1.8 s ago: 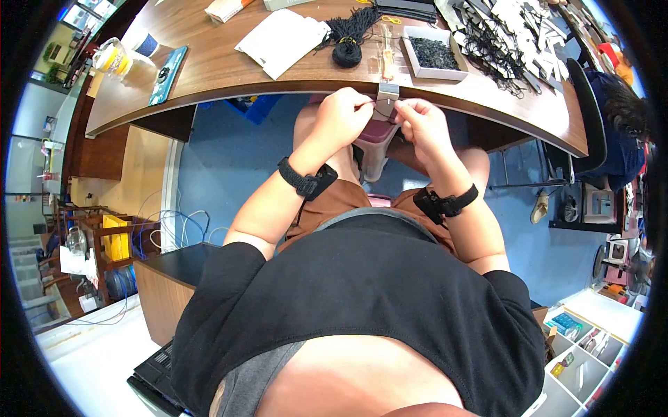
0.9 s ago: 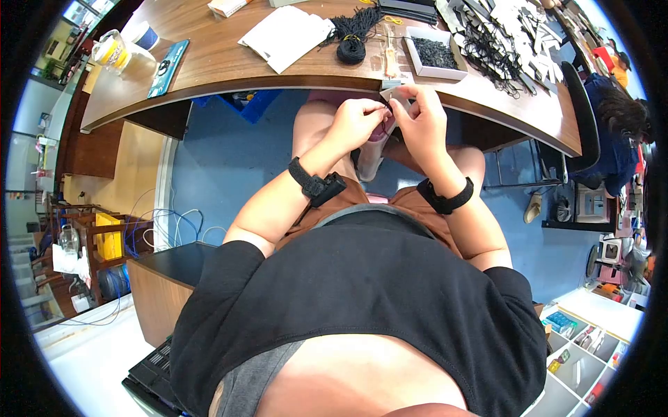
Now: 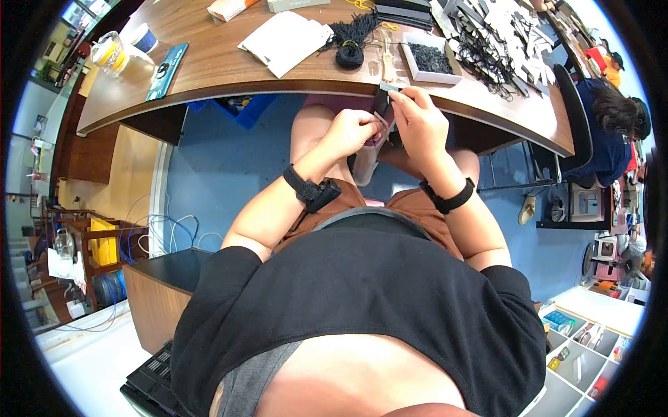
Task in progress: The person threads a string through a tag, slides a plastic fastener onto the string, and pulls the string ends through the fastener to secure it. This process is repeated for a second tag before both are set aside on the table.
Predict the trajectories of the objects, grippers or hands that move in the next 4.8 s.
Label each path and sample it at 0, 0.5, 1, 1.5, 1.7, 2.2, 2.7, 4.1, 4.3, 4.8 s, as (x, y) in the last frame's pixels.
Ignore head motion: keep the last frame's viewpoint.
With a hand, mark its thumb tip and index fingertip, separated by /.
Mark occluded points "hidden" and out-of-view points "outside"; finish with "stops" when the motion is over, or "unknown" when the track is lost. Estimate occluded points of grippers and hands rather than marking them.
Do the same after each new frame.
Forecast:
white paper tag: (382, 118) (381, 119) (381, 120) (381, 123) (378, 122) hidden hidden (395, 140) (394, 134) hidden
black string: (388, 108) (388, 108) (388, 111) (384, 114) (384, 115) (375, 123) (387, 115) (409, 137) hidden hidden
left hand: (380, 125)/(383, 132) (380, 125)/(382, 130) (379, 125)/(383, 131) (378, 127)/(382, 134) (376, 126)/(378, 133) (355, 127)/(354, 135) (380, 117)/(390, 126) (395, 142)/(393, 131) (390, 123)/(393, 107) (294, 62)/(285, 55)
right hand: (396, 105)/(394, 97) (395, 104)/(398, 98) (394, 105)/(398, 101) (386, 112)/(386, 115) (393, 108)/(390, 110) (423, 108)/(415, 104) (391, 122)/(387, 110) (412, 132)/(412, 133) (415, 125)/(417, 127) (490, 52)/(495, 43)

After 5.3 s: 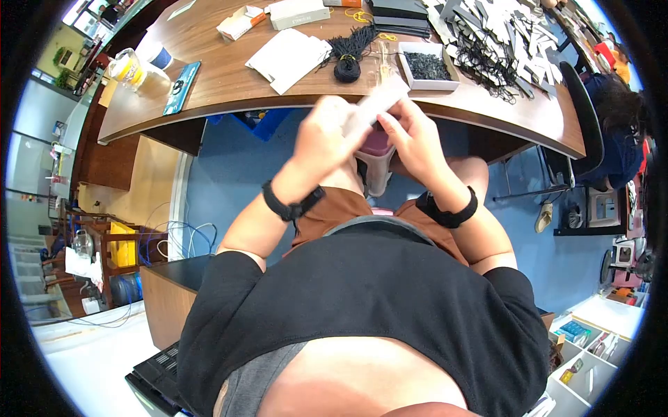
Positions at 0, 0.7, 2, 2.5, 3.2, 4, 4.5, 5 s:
white paper tag: (376, 105) (385, 130) (384, 105) stops
black string: hidden hidden (360, 42) (367, 65) (405, 127) (413, 117) (396, 116) (396, 113)
left hand: (367, 130)/(356, 113) (378, 127)/(376, 124) (361, 114)/(356, 115) (360, 108)/(378, 130) (404, 120)/(407, 138) (404, 127)/(414, 126) (394, 115)/(398, 123) (392, 116)/(395, 121)
right hand: (382, 117)/(383, 108) (383, 134)/(386, 134) (363, 48)/(363, 42) (375, 64)/(378, 61) (420, 137)/(404, 139) (409, 124)/(406, 120) (429, 65)/(436, 64) (427, 70)/(431, 68)

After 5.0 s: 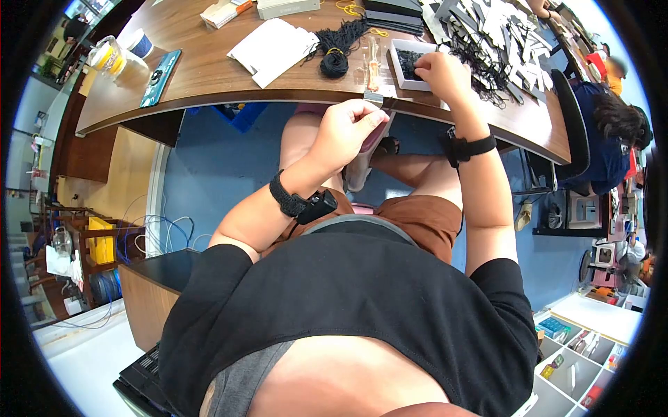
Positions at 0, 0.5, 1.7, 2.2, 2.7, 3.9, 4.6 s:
black string: (385, 114) (382, 98) (387, 110) (387, 111) (386, 110) (388, 118) (376, 125)
small black fastener: hidden (434, 56) (393, 111) (394, 111) (392, 110) (394, 117) hidden
left hand: (382, 117)/(384, 122) (375, 109)/(378, 112) (380, 117)/(383, 115) (378, 118)/(380, 118) (377, 118)/(381, 119) (380, 124)/(380, 128) (372, 129)/(377, 134)
right hand: (419, 69)/(422, 67) (435, 58)/(437, 54) (406, 109)/(398, 93) (409, 106)/(403, 93) (407, 108)/(399, 95) (403, 122)/(404, 114) (389, 137)/(386, 128)

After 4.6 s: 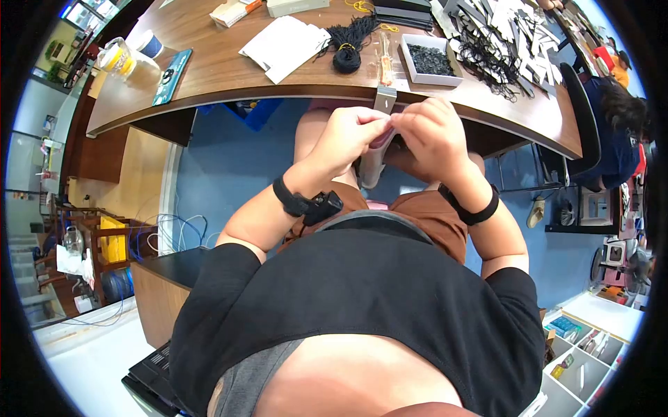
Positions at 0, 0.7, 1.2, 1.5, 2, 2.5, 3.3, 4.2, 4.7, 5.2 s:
black string: (390, 118) (386, 125) (400, 121) (393, 121) (384, 145) (380, 148) (409, 119) (397, 114) (378, 113) (381, 108)
left hand: (387, 122)/(391, 127) (387, 129)/(388, 123) (397, 126)/(399, 123) (398, 126)/(400, 120) (394, 111)/(396, 117) (391, 111)/(393, 115) (396, 122)/(399, 117) (394, 113)/(395, 116) (370, 109)/(372, 113) (368, 103)/(379, 110)
right hand: (404, 129)/(401, 120) (400, 121)/(396, 125) (410, 121)/(410, 138) (413, 116)/(408, 128) (403, 122)/(406, 117) (400, 125)/(406, 114) (422, 123)/(422, 118) (446, 116)/(443, 96) (420, 126)/(420, 118) (394, 115)/(395, 113)

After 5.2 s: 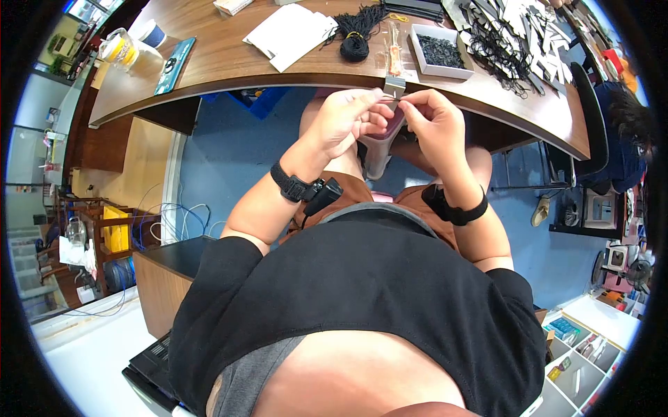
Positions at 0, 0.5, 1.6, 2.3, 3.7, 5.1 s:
white paper tag: (392, 93) (392, 93) (383, 97) (381, 105) hidden hidden
black string: (389, 99) (394, 94) (394, 102) (393, 105) (399, 111) hidden
left hand: (376, 93)/(387, 101) (378, 98)/(376, 96) (392, 111)/(394, 111) (385, 123)/(387, 125) (385, 110)/(394, 105) (292, 52)/(284, 49)
right hand: (402, 106)/(404, 105) (407, 99)/(407, 101) (399, 98)/(399, 88) (401, 106)/(404, 101) (412, 110)/(408, 109) (469, 57)/(470, 46)

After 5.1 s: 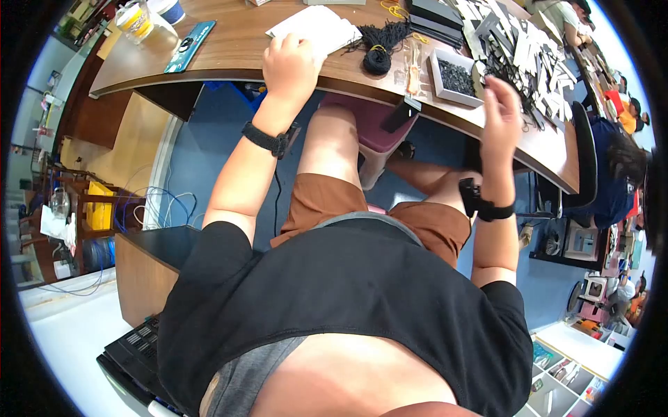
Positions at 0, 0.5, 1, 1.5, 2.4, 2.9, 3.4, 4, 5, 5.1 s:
white paper tag: hidden (400, 140) (400, 132) (410, 108) stops
black string: hidden hidden hidden hidden (454, 76) (433, 149) (446, 110) (441, 117) (445, 116) (447, 114)
left hand: (318, 54)/(310, 49) (393, 135)/(392, 132) (396, 128)/(393, 127) (376, 107)/(374, 100) (392, 81)/(390, 45) (425, 104)/(445, 123) (447, 129)/(446, 145) (432, 125)/(440, 148) (435, 127)/(439, 142) (437, 123)/(441, 135)
right hand: (486, 89)/(488, 79) (401, 139)/(403, 140) (403, 131)/(402, 136) (395, 67)/(394, 58) (478, 88)/(479, 88) (435, 162)/(439, 157) (459, 125)/(445, 119) (451, 117)/(433, 118) (441, 122)/(430, 117) (444, 119)/(435, 114)

